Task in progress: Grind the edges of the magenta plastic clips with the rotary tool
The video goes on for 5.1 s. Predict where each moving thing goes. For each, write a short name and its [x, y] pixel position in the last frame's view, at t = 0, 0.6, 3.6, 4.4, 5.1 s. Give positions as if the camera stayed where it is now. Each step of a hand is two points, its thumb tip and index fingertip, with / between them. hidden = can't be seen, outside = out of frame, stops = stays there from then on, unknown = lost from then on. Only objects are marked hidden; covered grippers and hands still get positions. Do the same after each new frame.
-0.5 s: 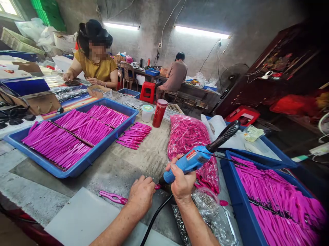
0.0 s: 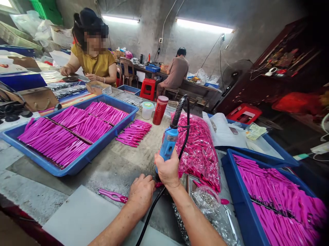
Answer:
blue rotary tool: [168, 144] [226, 187] hidden [225, 188] [226, 187]
magenta plastic clip: [157, 184] [139, 184] hidden hidden hidden
left hand: [154, 185]/[153, 189] [137, 184]/[135, 190] [141, 171]/[141, 174] [141, 172]/[141, 174] [142, 175]/[142, 177]
right hand: [157, 154]/[161, 152] [203, 180]/[210, 175] unknown

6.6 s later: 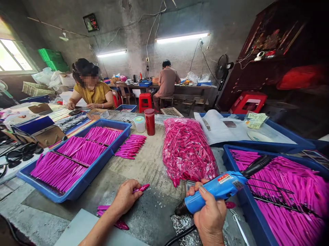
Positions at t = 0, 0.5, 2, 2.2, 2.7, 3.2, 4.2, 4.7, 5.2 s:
blue rotary tool: [216, 189] [216, 190] [216, 189] [216, 189] [216, 189] [216, 189] [203, 187] [160, 164] [155, 162]
left hand: [140, 192]/[140, 192] [139, 190]/[139, 192] [137, 194]/[139, 194] [137, 194]/[138, 195] [137, 191]/[137, 193] [137, 193]/[137, 194] [140, 194]/[139, 197] stops
right hand: [201, 185]/[205, 183] [201, 184]/[205, 182] [201, 185]/[204, 182] [201, 185]/[205, 182] [202, 184]/[206, 182] [201, 185]/[205, 181] [186, 184]/[191, 179] [146, 168]/[154, 162] [141, 167]/[148, 160]

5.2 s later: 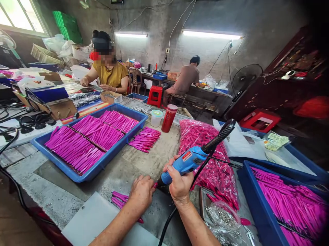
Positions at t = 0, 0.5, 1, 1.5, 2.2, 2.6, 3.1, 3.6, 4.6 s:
blue rotary tool: [185, 163] [180, 166] [175, 164] [233, 194] [238, 200] [237, 199] [227, 191] [197, 168] [180, 156]
magenta plastic clip: [155, 185] [155, 186] [159, 186] [162, 186] [162, 187] [162, 191] stops
left hand: [152, 187]/[152, 193] [153, 187]/[154, 192] [152, 187]/[155, 191] [157, 188]/[157, 192] [158, 188]/[157, 193] [159, 190]/[158, 198] stops
right hand: [169, 165]/[176, 159] [163, 168]/[171, 161] [158, 169]/[164, 163] [212, 188]/[217, 182] [219, 194]/[220, 187] [220, 194]/[222, 189] [209, 187]/[212, 181] [182, 168]/[188, 163] [165, 160]/[170, 156]

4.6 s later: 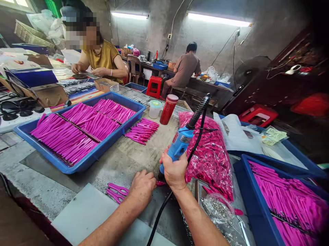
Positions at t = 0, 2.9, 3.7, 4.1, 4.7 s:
blue rotary tool: [178, 148] hidden [254, 204] stops
magenta plastic clip: hidden [148, 169] [149, 175] [165, 196] [156, 183]
left hand: [155, 183]/[154, 187] [142, 169]/[141, 171] [148, 176]/[146, 179] [157, 195]/[156, 199] [151, 184]/[149, 188]

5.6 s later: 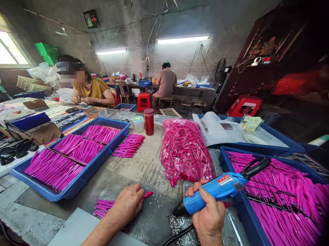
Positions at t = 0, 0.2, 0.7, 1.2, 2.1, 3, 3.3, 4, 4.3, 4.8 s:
magenta plastic clip: [147, 195] [146, 192] [142, 189] [142, 189] [143, 184] [147, 184] stops
left hand: [140, 197]/[142, 202] [139, 195]/[141, 200] [137, 191]/[137, 196] [135, 191]/[137, 195] [139, 186]/[139, 191] [142, 187]/[143, 192] [143, 187]/[143, 192] [143, 189]/[143, 194] stops

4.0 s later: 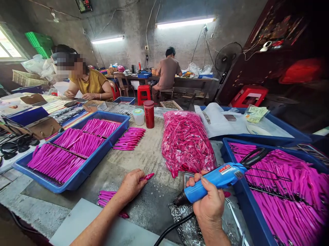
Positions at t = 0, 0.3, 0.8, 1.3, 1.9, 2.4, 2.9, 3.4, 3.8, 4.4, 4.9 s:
blue rotary tool: [216, 180] [217, 180] [216, 181] [216, 180] [217, 181] [216, 181] [215, 180] [215, 180] [210, 181] stops
right hand: [203, 177]/[204, 173] [203, 178]/[205, 174] [205, 177]/[205, 173] [203, 177]/[204, 173] [205, 177]/[205, 174] [204, 177]/[205, 173] [204, 177]/[205, 173] [205, 177]/[206, 173] [205, 176]/[206, 173] [204, 176]/[204, 173] [193, 177]/[197, 172]

